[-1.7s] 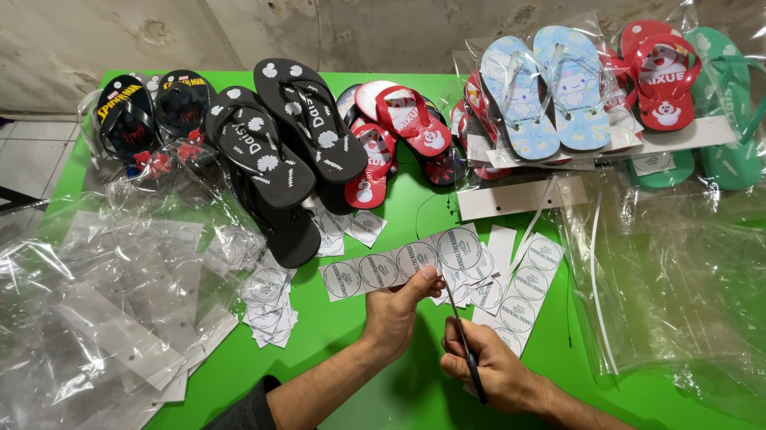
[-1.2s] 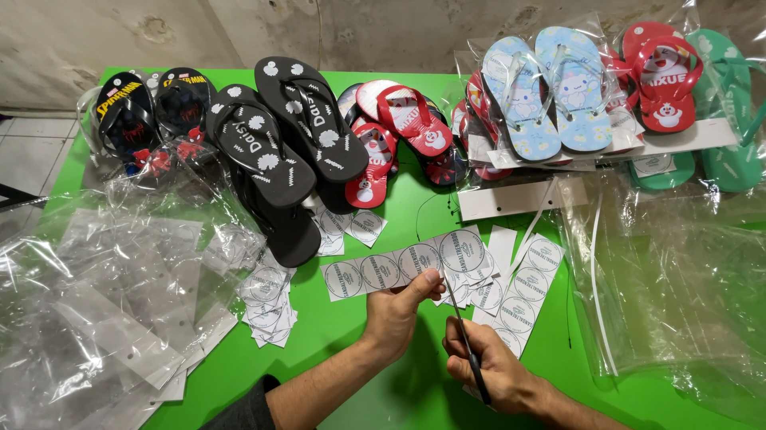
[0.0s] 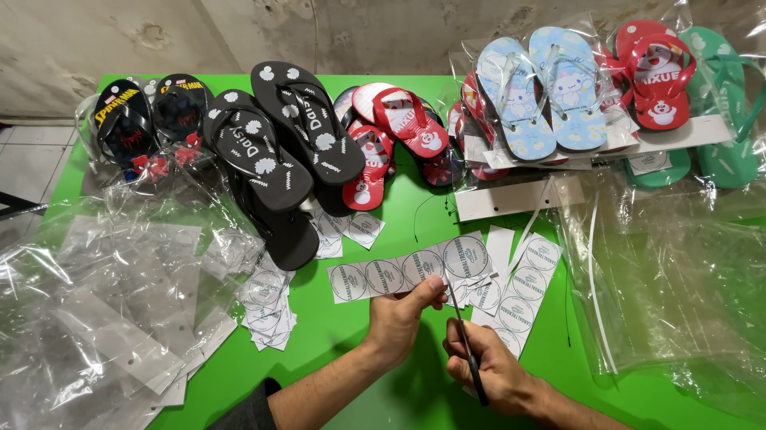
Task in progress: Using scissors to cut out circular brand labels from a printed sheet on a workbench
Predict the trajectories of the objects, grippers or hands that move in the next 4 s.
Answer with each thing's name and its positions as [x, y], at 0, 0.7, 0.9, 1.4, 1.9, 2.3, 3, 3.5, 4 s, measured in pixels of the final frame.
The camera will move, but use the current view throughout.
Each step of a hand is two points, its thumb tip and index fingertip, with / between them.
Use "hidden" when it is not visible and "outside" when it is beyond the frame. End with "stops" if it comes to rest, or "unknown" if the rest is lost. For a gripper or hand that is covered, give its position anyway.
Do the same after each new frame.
black-handled scissors: [466, 340] [466, 340] [467, 340] [468, 340] [468, 339] [469, 340] [470, 339] [469, 338] [495, 313]
short strip of circular labels: [408, 268] [410, 271] [413, 272] [413, 272] [415, 274] [418, 276] [419, 277] [392, 282] [404, 282]
left hand: [438, 281]/[442, 286] [442, 286]/[439, 287] [443, 287]/[442, 291] [444, 288]/[444, 293] [447, 290]/[443, 296] [449, 291]/[444, 296] [451, 293]/[444, 302] [448, 293]/[448, 305] [456, 298]/[444, 315]
right hand: [449, 363]/[466, 356] [451, 362]/[466, 356] [450, 362]/[467, 355] [451, 361]/[466, 355] [451, 360]/[468, 356] [452, 358]/[469, 353] [453, 358]/[469, 354] [449, 354]/[464, 353] [466, 320]/[466, 318]

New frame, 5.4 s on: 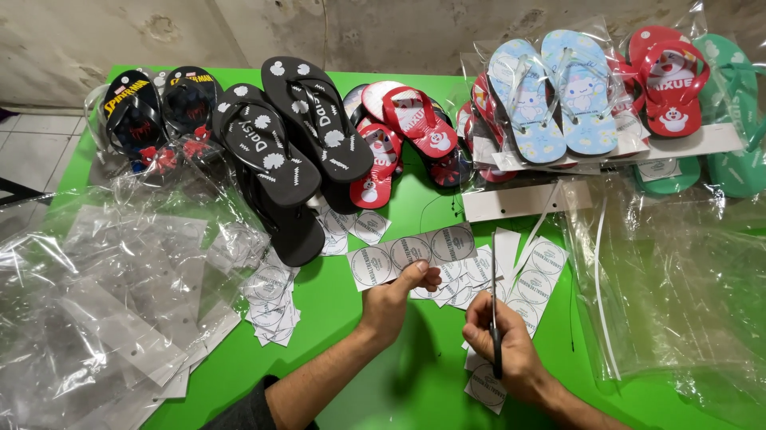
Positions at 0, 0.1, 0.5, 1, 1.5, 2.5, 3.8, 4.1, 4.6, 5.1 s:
black-handled scissors: [494, 318] [491, 327] [469, 335] [467, 341] stops
short strip of circular labels: [412, 254] [405, 249] [411, 246] [411, 252] [426, 265] [428, 266] [429, 268] [430, 269] stops
left hand: [420, 266]/[438, 274] [415, 259]/[431, 265] [423, 259]/[430, 267] [423, 264]/[432, 272] [438, 277]/[447, 285] [440, 278]/[448, 283] [441, 280]/[444, 290] [442, 281]/[443, 288] [445, 284]/[445, 292] [447, 286]/[446, 292]
right hand: [464, 329]/[473, 332] [463, 339]/[472, 340] [446, 355]/[463, 353] [445, 363]/[466, 360] [446, 359]/[465, 358] [449, 362]/[467, 361] [452, 363]/[469, 361] stops

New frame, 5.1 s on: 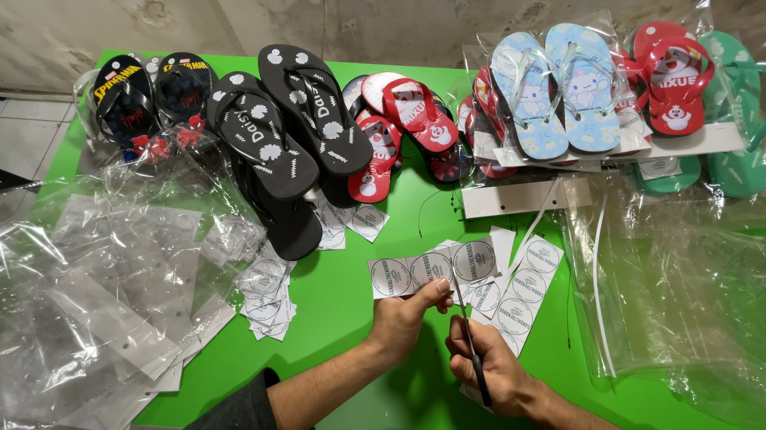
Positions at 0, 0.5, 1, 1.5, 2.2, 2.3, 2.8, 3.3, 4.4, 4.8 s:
black-handled scissors: [470, 339] [470, 339] [471, 339] [472, 338] [474, 338] [474, 338] [474, 338] [476, 330] [515, 304] [478, 327]
short strip of circular labels: [432, 269] [434, 270] [436, 272] [437, 273] [439, 274] [439, 274] [442, 274] [418, 277] [446, 270] [415, 244]
left hand: [446, 283]/[445, 289] [448, 284]/[448, 288] [449, 285]/[448, 289] [450, 287]/[450, 293] [452, 288]/[451, 295] [453, 289]/[452, 298] [453, 289]/[454, 302] [450, 287]/[450, 301] [446, 279]/[445, 277] [419, 256]/[424, 259]
right hand: [453, 360]/[469, 356] [451, 357]/[468, 356] [451, 356]/[470, 354] [454, 358]/[472, 354] [454, 357]/[473, 355] [454, 356]/[473, 355] [456, 358]/[474, 355] [456, 347]/[469, 345] [481, 313]/[489, 316] [453, 346]/[467, 340]

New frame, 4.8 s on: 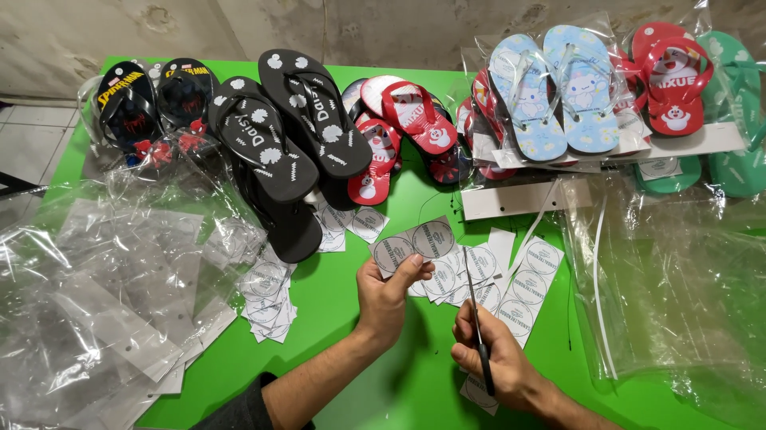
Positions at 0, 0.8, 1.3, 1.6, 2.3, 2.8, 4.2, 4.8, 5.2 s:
black-handled scissors: [478, 328] [461, 338] [460, 338] [460, 336] [461, 335] [463, 338] stops
short strip of circular labels: [414, 246] [416, 243] [428, 253] [433, 256] [433, 258] [436, 260] [438, 263] stops
left hand: [418, 258]/[424, 261] [415, 255]/[412, 256] [427, 264]/[416, 263] [430, 268]/[418, 267] [430, 268]/[421, 265] [434, 271]/[422, 268] [438, 275]/[427, 271] stops
right hand: [452, 348]/[467, 341] [440, 361]/[460, 356] [438, 360]/[458, 359] [439, 359]/[457, 358] [439, 362]/[459, 359] [448, 364]/[460, 360] [449, 366]/[463, 361] stops

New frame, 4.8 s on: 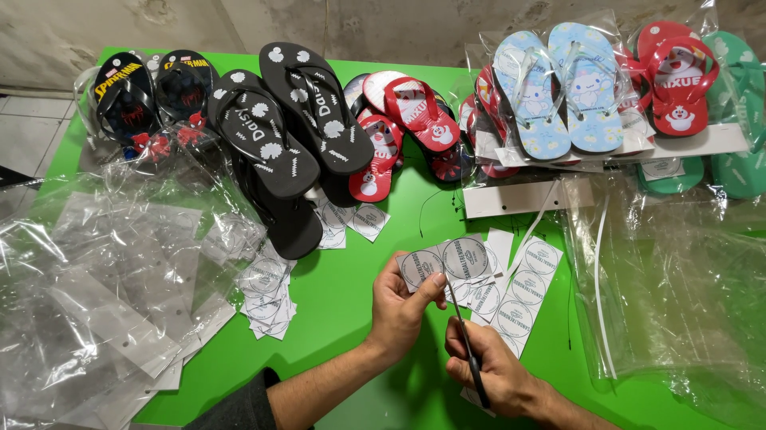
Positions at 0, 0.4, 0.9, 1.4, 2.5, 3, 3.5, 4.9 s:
short strip of circular labels: [443, 263] [445, 264] [445, 265] [449, 266] [453, 270] stops
left hand: [442, 276]/[430, 273] [443, 277]/[432, 273] [445, 280]/[432, 274] [447, 281]/[435, 274] [451, 285]/[440, 277] [453, 288]/[443, 278] stops

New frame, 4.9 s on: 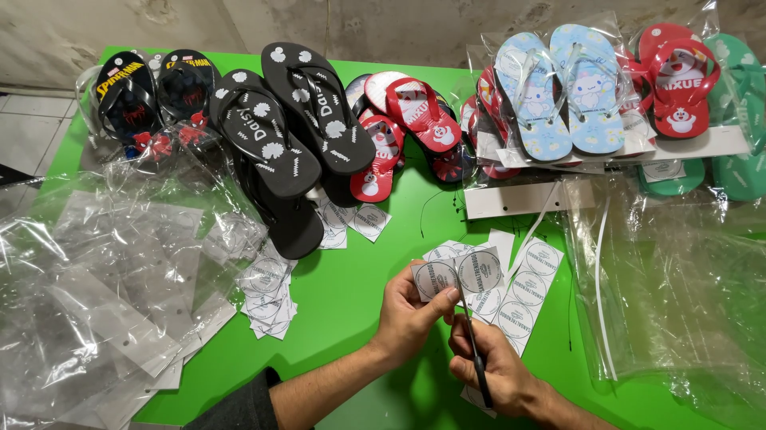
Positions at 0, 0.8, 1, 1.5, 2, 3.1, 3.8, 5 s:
black-handled scissors: [473, 339] [473, 332] [480, 328] [480, 324] [474, 333] [481, 333] [523, 327] [583, 311]
short strip of circular labels: [457, 275] [433, 276] [426, 264] [439, 274] hidden hidden hidden hidden
pile of cut labels: [479, 299] [479, 299] [479, 299] [479, 299] [437, 256] [416, 250] stops
blank white paper offcut: [502, 245] [502, 245] [502, 245] [502, 245] [502, 245] [480, 280] [482, 299] [454, 282]
left hand: [457, 293]/[447, 284] [453, 286]/[441, 284] [444, 272]/[435, 269] [443, 285]/[438, 249] [454, 294]/[451, 279] [461, 331]/[475, 284] [450, 319]/[461, 310] [468, 417]/[496, 348]
right hand: [453, 362]/[473, 355] [450, 353]/[466, 350] [452, 347]/[470, 344] [450, 343]/[466, 341] [443, 351]/[461, 348] [447, 352]/[466, 350] [477, 341]/[493, 338] [543, 317]/[552, 317]

